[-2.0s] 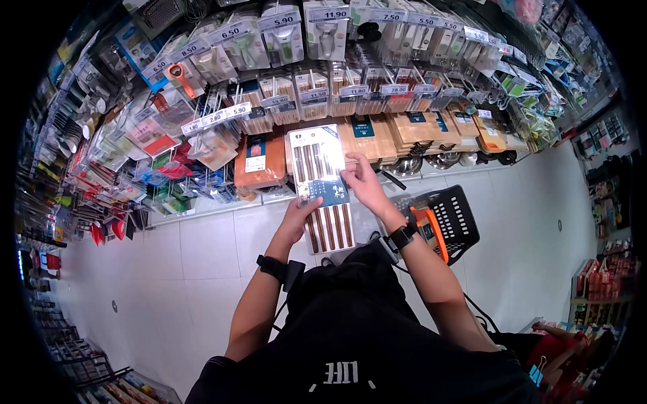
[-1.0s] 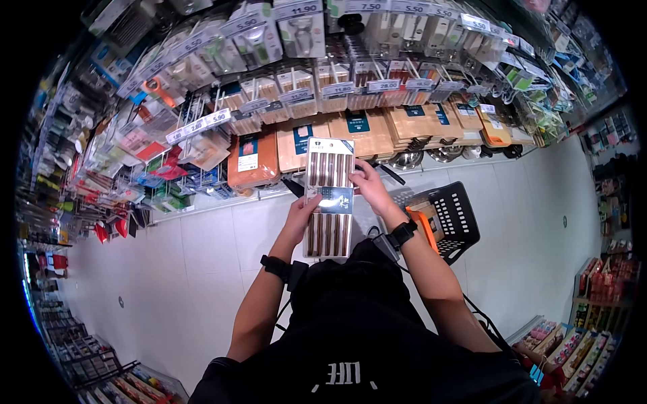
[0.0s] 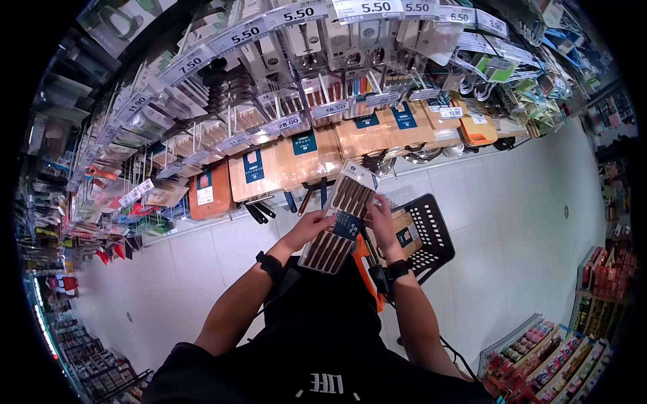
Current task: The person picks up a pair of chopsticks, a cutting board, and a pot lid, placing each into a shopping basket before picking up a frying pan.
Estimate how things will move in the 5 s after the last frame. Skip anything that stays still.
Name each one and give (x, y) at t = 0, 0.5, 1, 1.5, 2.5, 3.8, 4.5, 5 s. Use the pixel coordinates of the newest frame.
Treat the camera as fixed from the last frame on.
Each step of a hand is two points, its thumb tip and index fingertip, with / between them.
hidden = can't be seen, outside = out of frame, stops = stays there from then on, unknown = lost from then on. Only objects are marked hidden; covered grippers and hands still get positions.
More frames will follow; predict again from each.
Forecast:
pack of dark wooden chopsticks: (340, 219) (315, 203) (317, 198) (295, 175) (284, 144) (282, 129) (286, 121) (278, 114)
left hand: (335, 216)/(332, 227) (309, 212)/(313, 214) (312, 207)/(317, 214) (289, 188)/(295, 191) (282, 161)/(286, 160) (273, 146)/(277, 146) (277, 149)/(277, 145) (282, 147)/(273, 138)
right hand: (369, 204)/(371, 196) (339, 188)/(341, 183) (335, 187)/(332, 187) (310, 165)/(313, 168) (300, 129)/(297, 121) (290, 109)/(289, 107) (290, 137)/(299, 125) (298, 117)/(307, 105)

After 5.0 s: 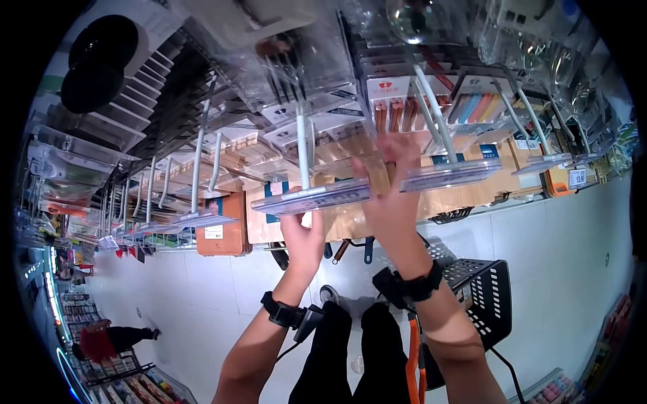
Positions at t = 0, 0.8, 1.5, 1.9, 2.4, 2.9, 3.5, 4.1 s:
left hand: (318, 206)/(302, 188) (319, 221)/(309, 199) (276, 257)/(257, 224) (217, 317)/(202, 284) (178, 318)/(165, 288) (215, 332)/(206, 301) (262, 352)/(270, 327) outside/(405, 394)
right hand: (355, 162)/(377, 138) (321, 175)/(318, 151) (335, 279)/(338, 264) (242, 319)/(245, 305) (264, 359)/(268, 347) (294, 387)/(300, 377) outside outside

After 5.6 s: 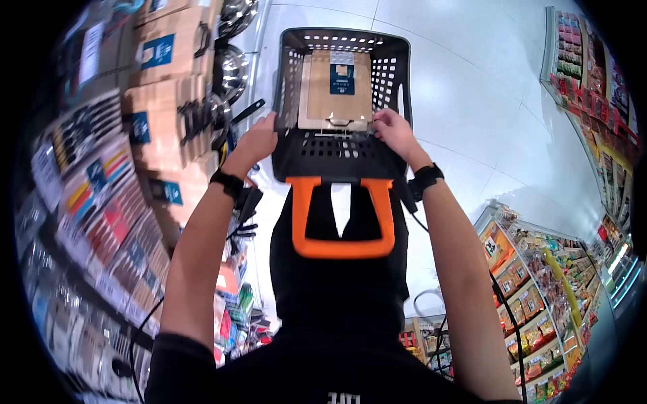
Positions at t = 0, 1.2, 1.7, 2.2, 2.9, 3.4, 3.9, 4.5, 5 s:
bamboo cutting board with black handle: (338, 89) (338, 89) (338, 89) (335, 72) (340, 68) (346, 67) (349, 55) (349, 62) (343, 57)
pale wooden cutting board with silver handle: (304, 96) (304, 96) (304, 96) (304, 96) (304, 96) (304, 96) (304, 96) (349, 80) (340, 60)
left hand: (273, 133)/(272, 112) (282, 90)/(274, 73) (281, 103)/(272, 83) (281, 106)/(272, 84) (281, 94)/(275, 74) (336, 89)/(341, 79) (343, 51)/(345, 45) (336, 60)/(341, 52) (329, 54)/(335, 50)
right hand: (377, 121)/(374, 119) (344, 133)/(342, 125) (343, 128)/(342, 127) (346, 95)/(342, 89) (347, 95)/(347, 88) (357, 95)/(358, 89) (344, 136)/(340, 133) (344, 117)/(343, 115) (356, 66)/(358, 60)

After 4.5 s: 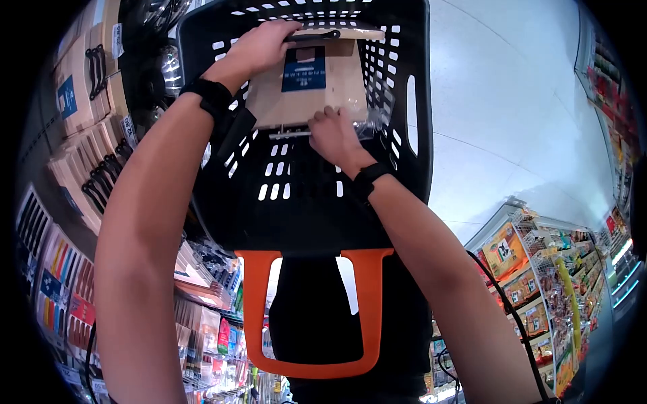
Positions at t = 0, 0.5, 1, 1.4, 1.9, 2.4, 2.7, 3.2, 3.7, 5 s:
bamboo cutting board with black handle: (321, 38) (305, 33) (301, 16) (309, 22) (304, 43) (309, 58) (309, 54) (297, 21) (300, 8) hidden
pale wooden cutting board with silver handle: (306, 86) (275, 53) (280, 24) (299, 36) (307, 93) (264, 110) (274, 107) (314, 81) stops
left hand: (291, 41)/(299, 26) (264, 37)/(282, 25) (252, 33)/(257, 10) (263, 46)/(263, 28) (277, 103)/(285, 90) (291, 128)/(296, 122) (289, 133)/(290, 129) (290, 128)/(290, 127) (290, 135)/(290, 133) (208, 138)/(167, 97)
right hand: (316, 134)/(315, 130) (323, 52)/(324, 39) (326, 28)/(334, 19) (331, 47)/(335, 36) (324, 84)/(325, 71) (312, 112)/(311, 106) (311, 105)/(310, 99) (323, 24)/(326, 25) (334, 16)/(342, 27) unknown

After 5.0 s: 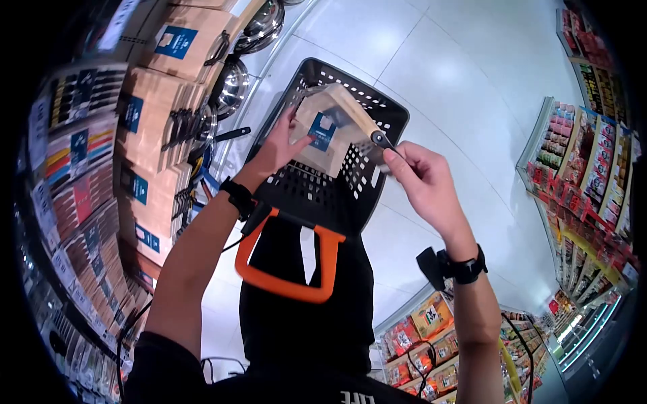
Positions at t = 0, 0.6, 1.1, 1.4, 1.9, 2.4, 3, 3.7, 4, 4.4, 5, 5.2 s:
bamboo cutting board with black handle: (349, 113) (350, 274) (249, 297) (259, 376) outside outside outside outside outside outside (186, 397) (197, 403)
left hand: (308, 138)/(294, 111) (299, 238)/(303, 205) (181, 299)/(191, 264) (199, 382)/(202, 350) outside/(211, 403) outside outside outside/(165, 390) outside outside/(185, 400) outside outside
right hand: (387, 156)/(392, 171) (533, 380)/(553, 329) (356, 392)/(328, 383) (363, 380)/(352, 377) outside outside outside outside outside outside (205, 398)/(202, 380) outside/(208, 383)

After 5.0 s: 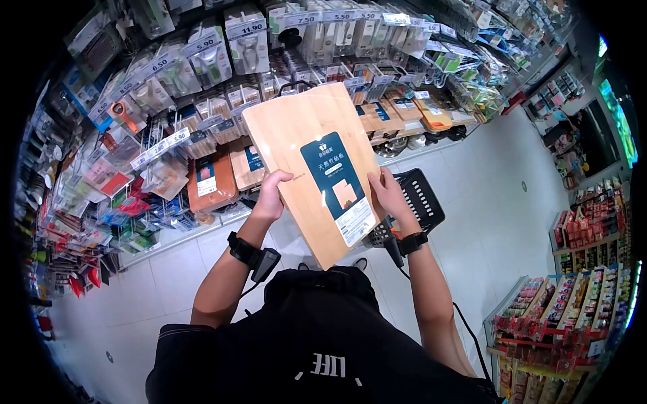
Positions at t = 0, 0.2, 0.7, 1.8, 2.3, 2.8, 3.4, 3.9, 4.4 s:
bamboo cutting board with black handle: (315, 172) (326, 181) (337, 182) (292, 194) (354, 167) (388, 153) (402, 142) (389, 156) (349, 183)
left hand: (288, 174)/(301, 167) (292, 177)/(306, 169) (301, 176)/(305, 165) (245, 191)/(257, 189) (319, 173)/(322, 172) (374, 165)/(372, 164) (380, 153)/(374, 147) (359, 161)/(355, 158) (320, 184)/(320, 183)
right hand: (371, 174)/(375, 172) (382, 168)/(369, 180) (391, 178)/(377, 187) (349, 189)/(343, 194) (401, 170)/(394, 172) (410, 198)/(407, 178) (438, 187)/(438, 172) (426, 174)/(428, 153) (384, 191)/(384, 175)

